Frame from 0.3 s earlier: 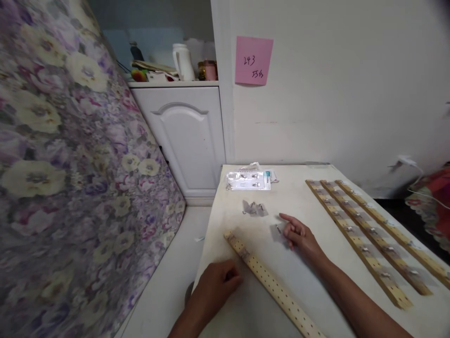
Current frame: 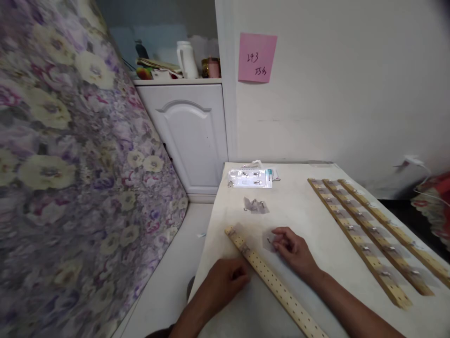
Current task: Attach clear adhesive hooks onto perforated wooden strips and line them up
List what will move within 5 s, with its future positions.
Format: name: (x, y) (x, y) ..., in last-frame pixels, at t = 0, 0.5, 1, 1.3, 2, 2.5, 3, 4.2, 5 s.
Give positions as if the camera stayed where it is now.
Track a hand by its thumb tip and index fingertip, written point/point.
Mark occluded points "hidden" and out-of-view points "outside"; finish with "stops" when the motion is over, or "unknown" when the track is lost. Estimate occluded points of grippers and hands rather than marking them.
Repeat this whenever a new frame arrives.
clear adhesive hook: (269, 240) (278, 245) (267, 261) (265, 266) (265, 265) (266, 266) (266, 266) (265, 266) (263, 270)
left hand: (246, 278)/(242, 284) (252, 277)/(251, 280) (259, 279)/(257, 278) (261, 280)/(258, 276) (261, 277)/(260, 277) (257, 276)/(260, 276) (254, 279)/(261, 267) (253, 279)/(262, 267) (250, 276)/(255, 266)
right hand: (276, 242)/(273, 232) (280, 237)/(275, 228) (269, 258)/(266, 251) (268, 259)/(264, 253) (269, 260)/(264, 254) (270, 261)/(264, 254) (270, 261)/(264, 255) (264, 263)/(261, 257) (292, 271)/(293, 273)

